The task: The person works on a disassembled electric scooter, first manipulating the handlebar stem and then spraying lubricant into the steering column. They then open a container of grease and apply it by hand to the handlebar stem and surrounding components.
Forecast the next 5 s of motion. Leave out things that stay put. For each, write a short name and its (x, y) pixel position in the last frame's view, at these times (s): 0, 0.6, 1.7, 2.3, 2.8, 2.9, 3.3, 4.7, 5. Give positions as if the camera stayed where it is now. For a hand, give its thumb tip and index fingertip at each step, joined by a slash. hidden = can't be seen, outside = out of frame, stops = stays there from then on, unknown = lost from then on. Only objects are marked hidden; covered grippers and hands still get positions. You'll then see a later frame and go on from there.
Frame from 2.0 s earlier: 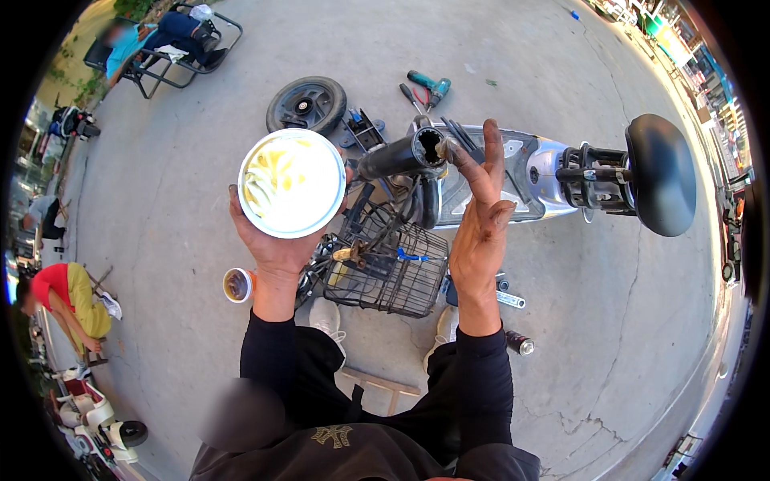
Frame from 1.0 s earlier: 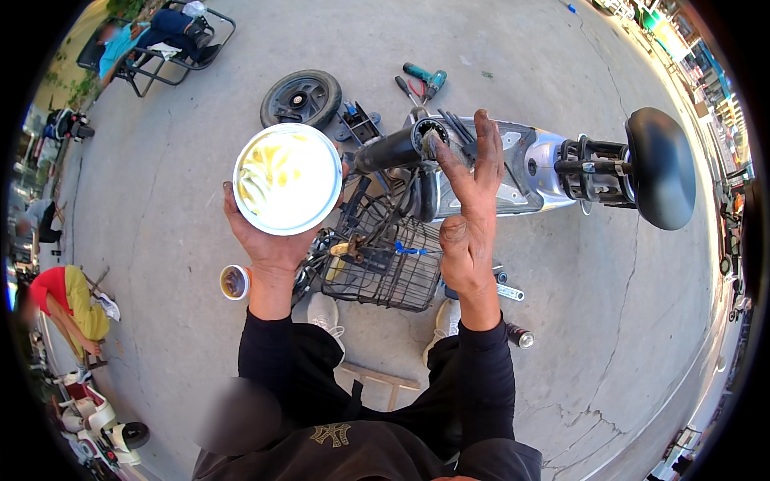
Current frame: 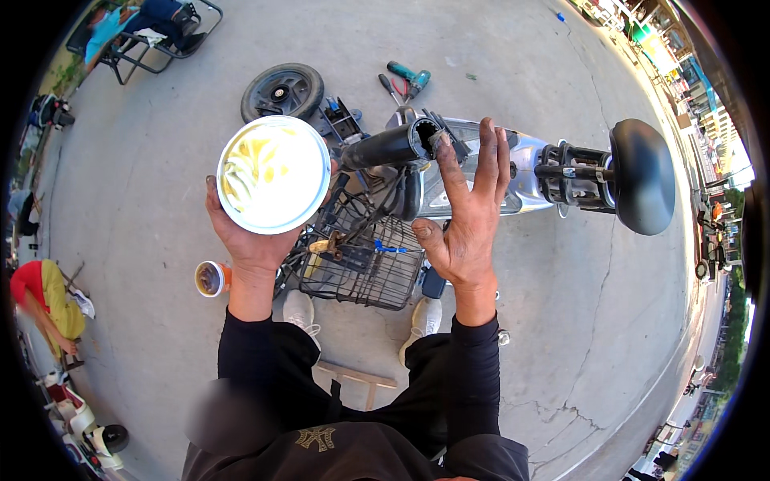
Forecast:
right hand: (399, 220)/(439, 137) (433, 217)/(452, 139) (432, 208)/(445, 128) (409, 205)/(449, 143) (459, 211)/(453, 135) (433, 206)/(444, 138) (452, 205)/(445, 132) (535, 155)/(469, 109) (557, 170)/(489, 101)

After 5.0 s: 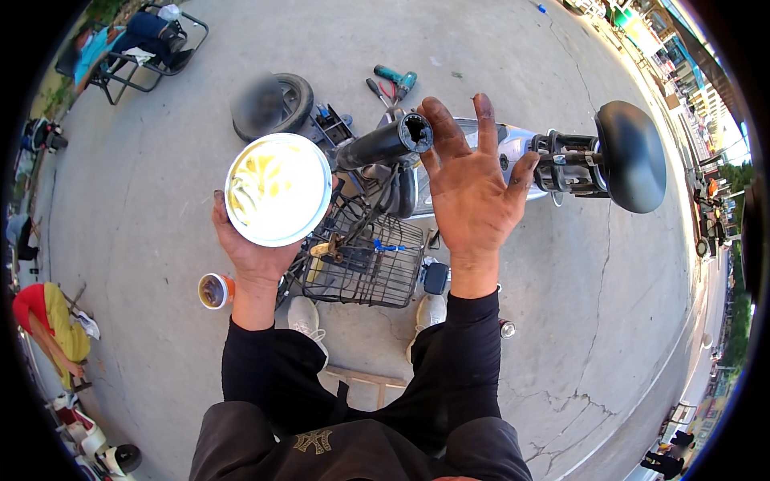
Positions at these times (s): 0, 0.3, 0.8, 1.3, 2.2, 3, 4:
white grease tub lid: (278, 190) (282, 190) (282, 192) (298, 196) (323, 220) (303, 201) (301, 202)
left hand: (210, 190)/(272, 149) (213, 191)/(275, 150) (213, 194)/(274, 151) (218, 195)/(291, 150) (264, 200)/(334, 172) (231, 194)/(296, 159) (224, 198)/(293, 160)
right hand: (543, 154)/(473, 95) (529, 159)/(442, 110) (495, 140)/(421, 103) (310, 291)/(326, 182) (292, 291)/(290, 212) (483, 173)/(432, 115) (378, 184)/(396, 125)

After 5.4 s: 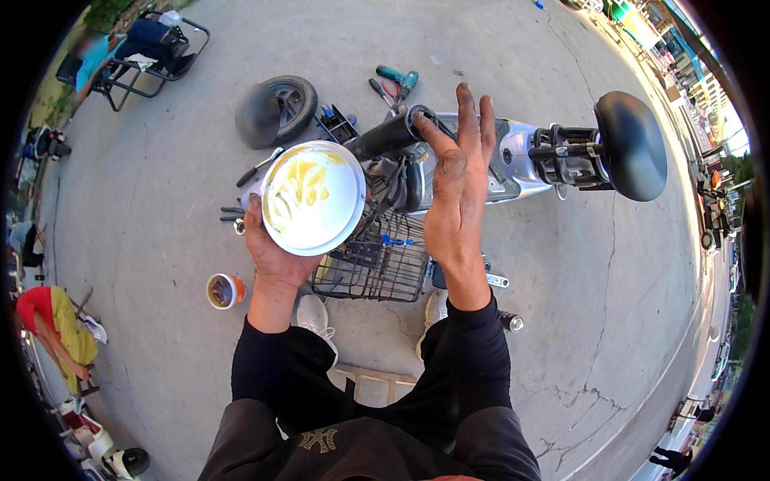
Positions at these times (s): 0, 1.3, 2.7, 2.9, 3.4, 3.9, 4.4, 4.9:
white grease tub lid: (313, 198) (312, 196) (293, 359) (286, 400) (273, 401) (268, 352) (278, 278) (283, 266)
left hand: (244, 193)/(305, 158) (238, 193)/(302, 154) (187, 398)/(255, 296) (190, 445)/(237, 338) (163, 441)/(208, 350) (159, 393)/(216, 286) (213, 288)/(271, 238) (225, 270)/(275, 228)
right hand: (443, 159)/(416, 118) (388, 207)/(417, 135) (507, 251)/(472, 152) outside/(446, 423) outside/(296, 429) outside/(340, 434) (492, 156)/(448, 110) (403, 176)/(423, 125)

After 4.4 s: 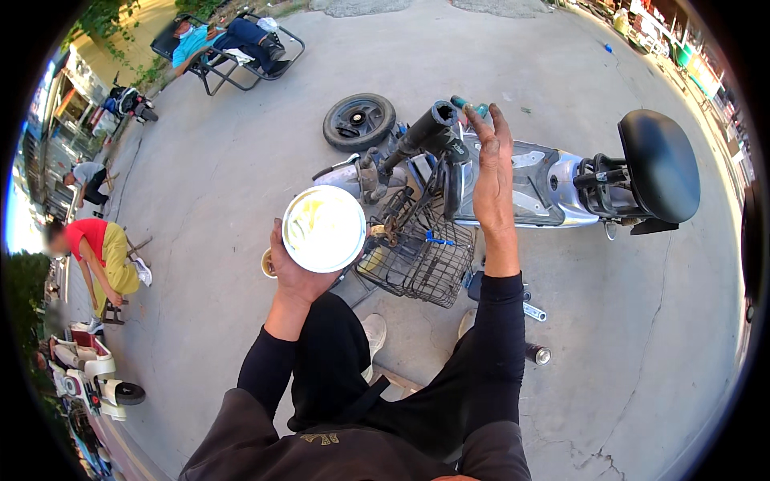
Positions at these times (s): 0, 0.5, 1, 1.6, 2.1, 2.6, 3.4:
white grease tub lid: (324, 228) (331, 225) (332, 224) (333, 224) (336, 221) (273, 230) (299, 321)
left hand: (270, 217)/(327, 198) (284, 213)/(333, 196) (286, 211)/(336, 196) (281, 209)/(337, 190) (286, 207)/(340, 188) (232, 241)/(271, 206) (282, 338)/(302, 331)
right hand: (495, 137)/(470, 109) (433, 158)/(452, 121) (432, 161)/(445, 132) (524, 148)/(483, 122) (422, 168)/(437, 135) (444, 171)/(469, 141) (479, 197)/(500, 161)

